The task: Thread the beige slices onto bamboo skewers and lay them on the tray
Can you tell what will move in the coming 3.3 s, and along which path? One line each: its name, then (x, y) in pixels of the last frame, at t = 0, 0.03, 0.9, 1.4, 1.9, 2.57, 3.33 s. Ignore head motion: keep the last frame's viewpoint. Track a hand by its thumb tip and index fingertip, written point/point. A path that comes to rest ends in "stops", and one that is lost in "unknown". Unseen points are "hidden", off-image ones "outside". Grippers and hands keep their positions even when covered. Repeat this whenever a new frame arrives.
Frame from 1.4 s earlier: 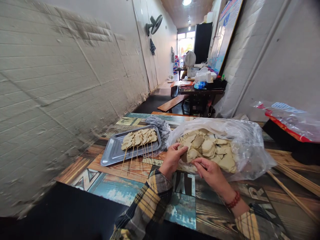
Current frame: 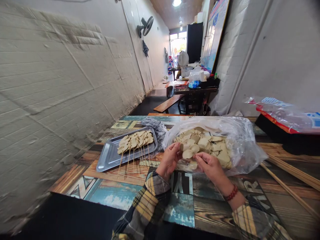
bamboo skewer: (196, 155) (197, 155) (220, 153) stops
beige slice: (187, 154) (188, 153) (212, 139) (216, 138) (217, 136) (216, 137) (214, 138)
left hand: (182, 143)/(182, 145) (181, 143)/(181, 144) (187, 148)/(188, 147) (201, 150)/(202, 148) (191, 140)/(193, 143) (185, 142)/(187, 143) (181, 143)/(179, 144)

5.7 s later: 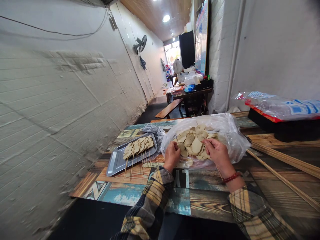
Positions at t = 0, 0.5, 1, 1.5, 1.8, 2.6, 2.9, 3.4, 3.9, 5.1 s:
bamboo skewer: (207, 147) (207, 146) (206, 146) (195, 155) (189, 160) stops
beige slice: (201, 137) (201, 136) (199, 136) (186, 150) (182, 158) (183, 158) stops
beige slice: (180, 146) (181, 143) (176, 142) (175, 141) (173, 141) (171, 142) stops
left hand: (178, 150)/(179, 146) (180, 145)/(176, 146) (176, 145)/(175, 139) (173, 144)/(172, 143) (171, 142)/(170, 142) (170, 142)/(168, 141) (170, 143)/(168, 141) (172, 144)/(171, 141) (171, 144)/(170, 143) (170, 144)/(171, 144)
right hand: (204, 140)/(202, 144) (204, 140)/(202, 144) (203, 141)/(202, 145) (191, 149)/(192, 155) (186, 157)/(188, 163) (187, 159)/(189, 166) (187, 160)/(190, 167) (188, 159)/(190, 167) (188, 159)/(190, 166) (190, 159)/(192, 165)

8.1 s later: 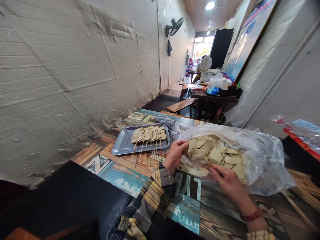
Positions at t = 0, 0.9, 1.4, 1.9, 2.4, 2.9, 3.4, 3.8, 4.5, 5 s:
left hand: (191, 144)/(189, 145) (192, 145)/(190, 145) (192, 145)/(192, 145) (194, 146)/(193, 148) (194, 143)/(194, 146) (197, 148)/(194, 148) (196, 147)/(195, 146) (193, 144)/(192, 145) (194, 145)/(193, 146) (196, 146)/(194, 148)

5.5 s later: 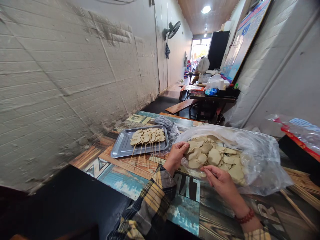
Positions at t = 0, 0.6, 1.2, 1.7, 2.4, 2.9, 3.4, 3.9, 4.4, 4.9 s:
beige slice: (195, 163) (197, 161) (198, 161) (201, 160) (198, 161) (200, 160) (195, 162) (194, 162) (196, 160) (200, 157)
left hand: (191, 144)/(190, 149) (194, 149)/(189, 149) (194, 148)/(189, 148) (197, 148)/(200, 148) (195, 147)/(196, 143) (198, 149)/(198, 151) (188, 142)/(188, 142) (190, 143)/(190, 144) stops
right hand: (204, 169)/(200, 172) (206, 166)/(202, 170) (205, 167)/(203, 171) (206, 165)/(201, 168) (203, 167)/(199, 170) (204, 166)/(200, 170) (202, 168)/(199, 172) (202, 168)/(199, 172) (204, 166)/(200, 170) (211, 162)/(206, 165)

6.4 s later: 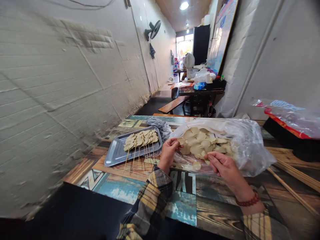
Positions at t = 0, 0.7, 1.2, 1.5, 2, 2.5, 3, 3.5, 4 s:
bamboo skewer: (206, 156) (201, 166) (201, 166) (201, 165) (201, 165) stops
beige slice: (197, 151) (193, 162) (193, 162) (193, 161) (193, 161) (193, 161) (193, 161) stops
beige slice: (191, 145) (187, 156) stops
right hand: (207, 156)/(203, 159) (201, 166)/(200, 171) (202, 165)/(201, 171) (202, 166)/(201, 170) (201, 165)/(200, 170) (202, 166)/(200, 169) (201, 166)/(199, 169) (201, 165)/(199, 169) (199, 164)/(198, 168)

